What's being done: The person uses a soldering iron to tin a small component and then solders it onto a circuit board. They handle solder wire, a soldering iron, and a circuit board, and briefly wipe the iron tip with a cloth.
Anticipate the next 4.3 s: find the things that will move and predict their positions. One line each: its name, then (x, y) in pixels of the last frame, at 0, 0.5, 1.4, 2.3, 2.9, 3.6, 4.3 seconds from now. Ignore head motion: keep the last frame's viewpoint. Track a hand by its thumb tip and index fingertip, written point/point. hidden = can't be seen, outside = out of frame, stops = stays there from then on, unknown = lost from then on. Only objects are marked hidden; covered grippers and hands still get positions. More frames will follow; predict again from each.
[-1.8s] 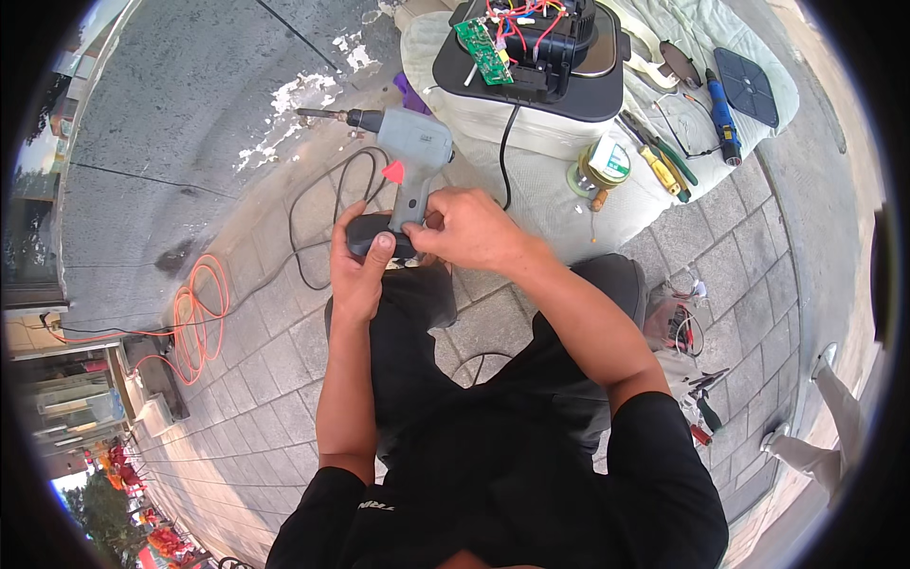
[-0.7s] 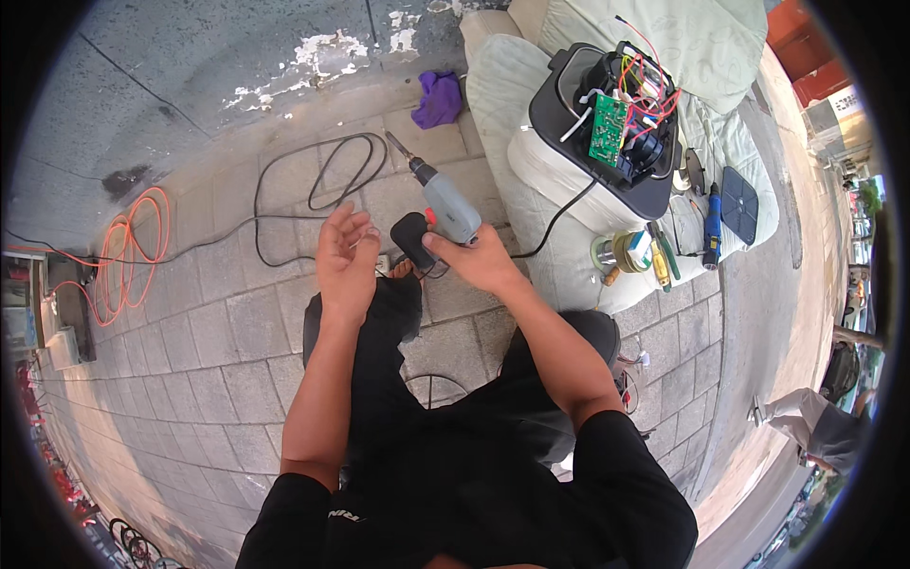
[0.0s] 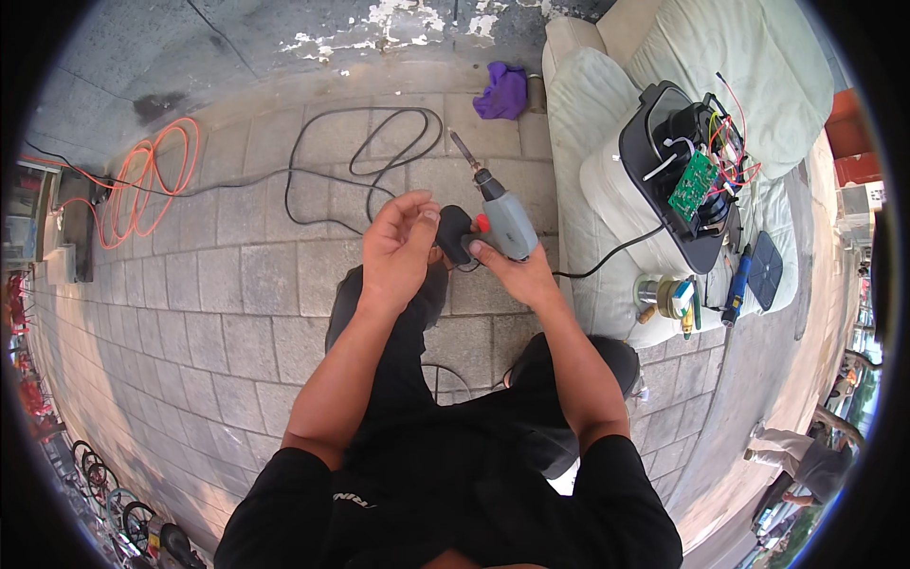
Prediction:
gray soldering gun: (509, 225) (490, 219) (474, 227) (511, 225) (504, 207) (495, 195) (494, 194)
small blue and white box: (682, 294) (682, 294) (682, 294) (682, 294) (682, 294) (710, 274) (725, 276)
left hand: (429, 215)/(430, 197) (428, 209)/(430, 198) (475, 213)/(469, 203) (529, 261)/(511, 213) (510, 225)/(502, 208) (504, 214)/(493, 189) (501, 214)/(492, 188)
right hand: (474, 248)/(480, 225) (470, 246)/(476, 232) (468, 261)/(487, 220) (490, 263)/(512, 219) (607, 306)/(611, 294) (703, 288)/(720, 265) (726, 293)/(730, 264)

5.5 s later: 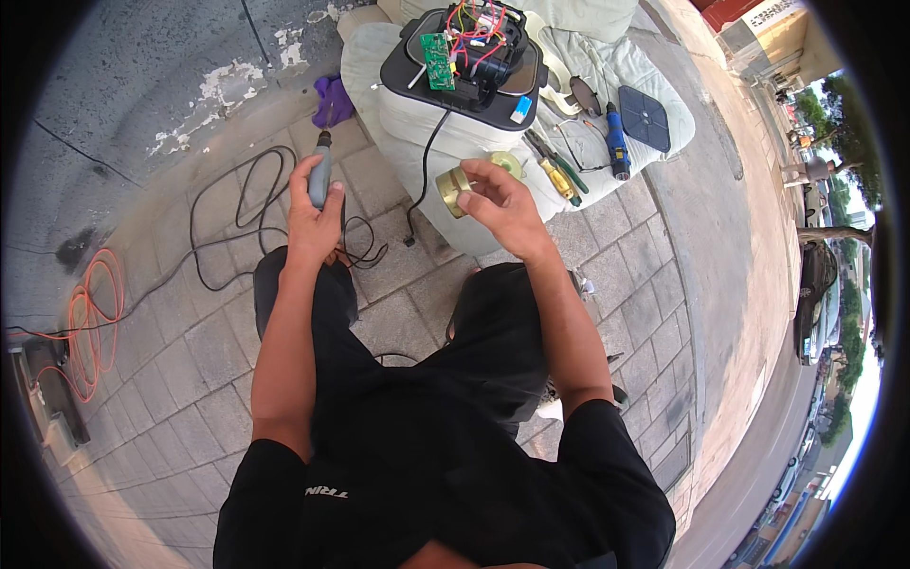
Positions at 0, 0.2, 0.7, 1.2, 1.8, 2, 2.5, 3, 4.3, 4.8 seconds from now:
gray soldering gun: (320, 176) (321, 170) (316, 189) (316, 211) (326, 198) stops
round flux tin: (454, 192) (426, 211) (422, 247) (412, 244) (389, 224) (383, 245) (396, 272) (405, 281) (401, 285) (294, 188)
gold tin lid with green and white label: (466, 186) (439, 205) (430, 242) (408, 252) (405, 222) (394, 247) (406, 271) (415, 280) (477, 215) (531, 206)
left hand: (337, 184)/(315, 154) (336, 181)/(303, 153) (337, 188)/(317, 183) (328, 198)/(310, 203) (373, 210)/(405, 215) (359, 221)/(396, 234) (383, 246)/(404, 264) (390, 254)/(409, 268) (391, 255)/(413, 269) (275, 166)/(308, 165)
right hand: (461, 200)/(463, 171) (430, 220)/(437, 187) (428, 267)/(428, 222) (411, 276)/(404, 228) (397, 250)/(406, 199) (391, 276)/(389, 222) (405, 299)/(396, 260) (413, 305)/(409, 264) (462, 242)/(481, 194) (521, 220)/(542, 193)

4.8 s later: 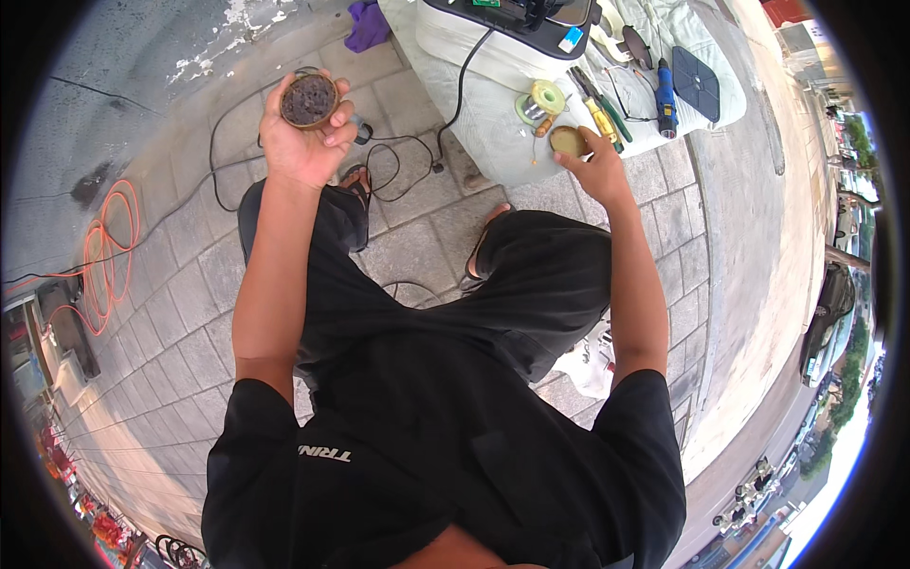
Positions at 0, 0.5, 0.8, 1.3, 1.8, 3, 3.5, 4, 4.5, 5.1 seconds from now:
gray soldering gun: (360, 128) (360, 128) (360, 128) (362, 128) (358, 64) (334, 68) (340, 67) (351, 61) (368, 64) (349, 97)
round flux tin: (309, 100) (233, 85) (227, 89) (219, 101) (238, 93) (261, 70) (263, 70) (266, 68) stops
left hand: (289, 78)/(325, 76) (219, 84)/(243, 66) (212, 88)/(232, 70) (202, 100)/(220, 77) (215, 96)/(235, 74) (237, 65)/(260, 49) (239, 64)/(262, 49) (243, 62)/(266, 47) (242, 64)/(266, 48) (250, 62)/(275, 49)
right hand: (556, 155)/(580, 130) (501, 151)/(512, 131) (378, 165)/(386, 157) (366, 144)/(381, 126) (349, 83)/(347, 81) (328, 95)/(333, 96) (334, 93)/(340, 95) (347, 84)/(349, 92) (362, 89)/(365, 89) (358, 118)/(359, 87)

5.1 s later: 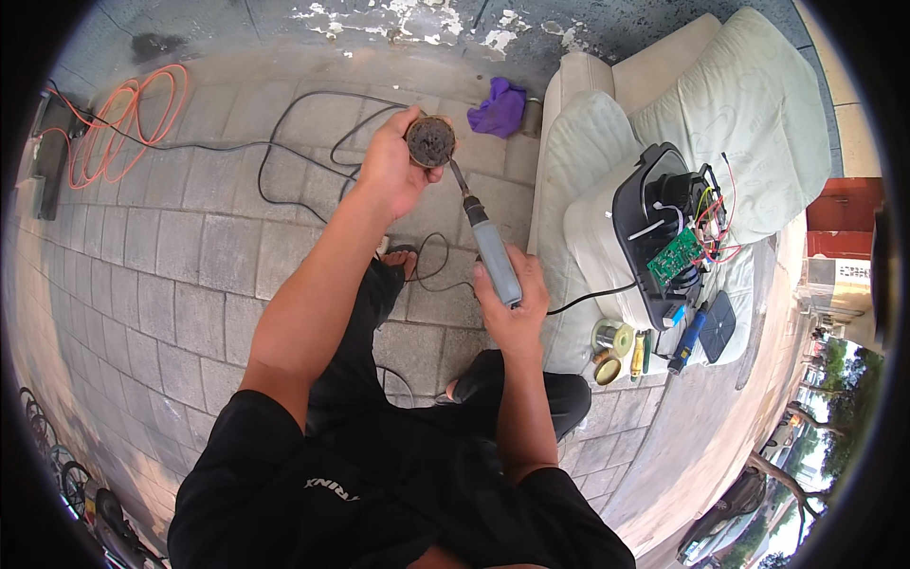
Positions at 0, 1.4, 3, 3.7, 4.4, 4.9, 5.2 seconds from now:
gray soldering gun: (496, 262) (524, 245) (529, 260) (556, 282) (558, 283) (552, 280) (547, 279)
round flux tin: (429, 141) (454, 168) (451, 165) (480, 172) stops
left hand: (411, 111)/(446, 122) (454, 131)/(475, 151) (455, 128)/(476, 146) (476, 132)/(500, 155) stops
right hand: (482, 273)/(504, 247) (494, 263)/(492, 261) (505, 272)/(496, 282) (536, 295)/(524, 289) (542, 295)/(525, 281) (538, 292)/(517, 280) (539, 293)/(515, 283)

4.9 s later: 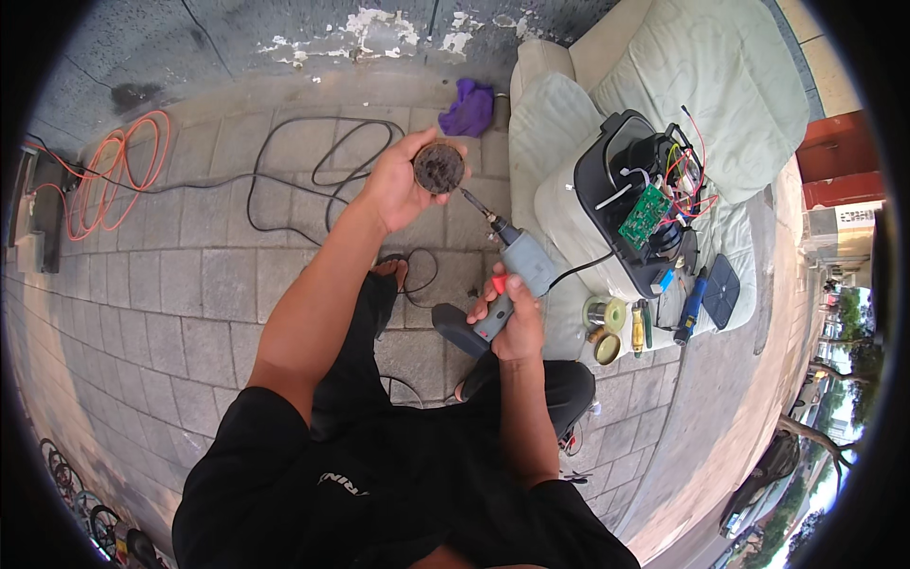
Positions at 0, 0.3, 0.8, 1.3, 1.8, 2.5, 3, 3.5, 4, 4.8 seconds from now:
gray soldering gun: (529, 263) (524, 263) (511, 288) (473, 309) (470, 308) (510, 293) (527, 286) (524, 284) (527, 283) (491, 315)
right hand: (515, 276)/(494, 268) (516, 277)/(493, 272) (486, 296)/(502, 274) (484, 312)/(487, 280) (483, 311)/(487, 279) (480, 299)/(489, 286) (496, 301)/(490, 283) (498, 300)/(488, 284) (497, 299)/(490, 283) (484, 306)/(494, 288)

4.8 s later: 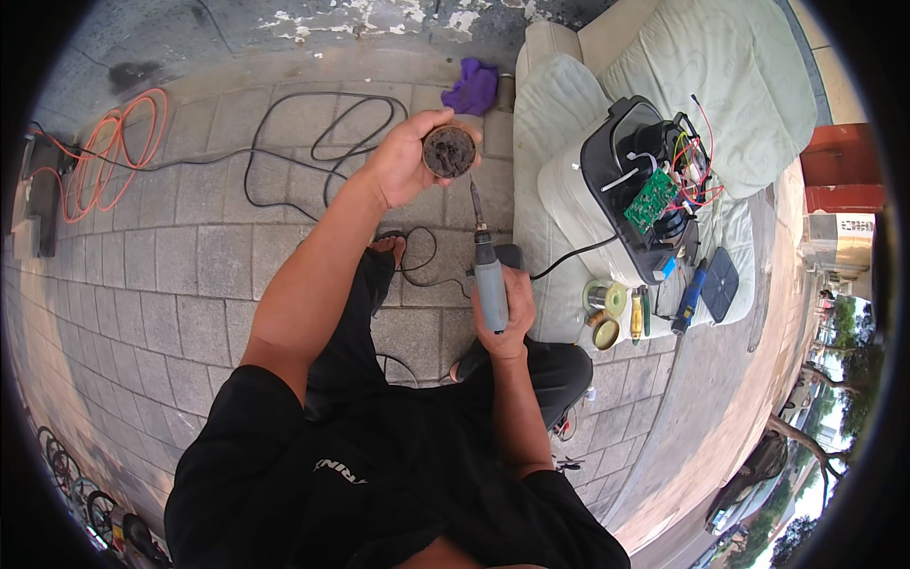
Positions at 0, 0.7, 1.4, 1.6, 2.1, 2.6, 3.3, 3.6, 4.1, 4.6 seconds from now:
gray soldering gun: (491, 294) (529, 273) (485, 281) (485, 280) (469, 270) (489, 250) (477, 317) (529, 320) (521, 343) (523, 342)
round flux tin: (448, 151) (448, 152) (418, 197) stops
purple cloth: (471, 88) (471, 88) (471, 88) (471, 88) (472, 85) (433, 127) (406, 263) (421, 289) (423, 323) (449, 364)
left hand: (446, 109)/(475, 139) (451, 112)/(480, 138) (423, 189)/(420, 198) (425, 190)/(420, 193) (455, 120)/(455, 115) (398, 127)/(407, 111) (380, 175)/(395, 137) (383, 178)/(396, 140) (376, 223)/(403, 176) (409, 269)/(428, 209)
right hand: (483, 285)/(495, 267) (491, 281)/(496, 263) (462, 280)/(466, 280) (460, 282)/(466, 279) (449, 267)/(456, 264) (457, 250)/(465, 239) (451, 326)/(460, 301) (508, 348)/(487, 335) (475, 362)/(473, 336) (480, 363)/(476, 340)

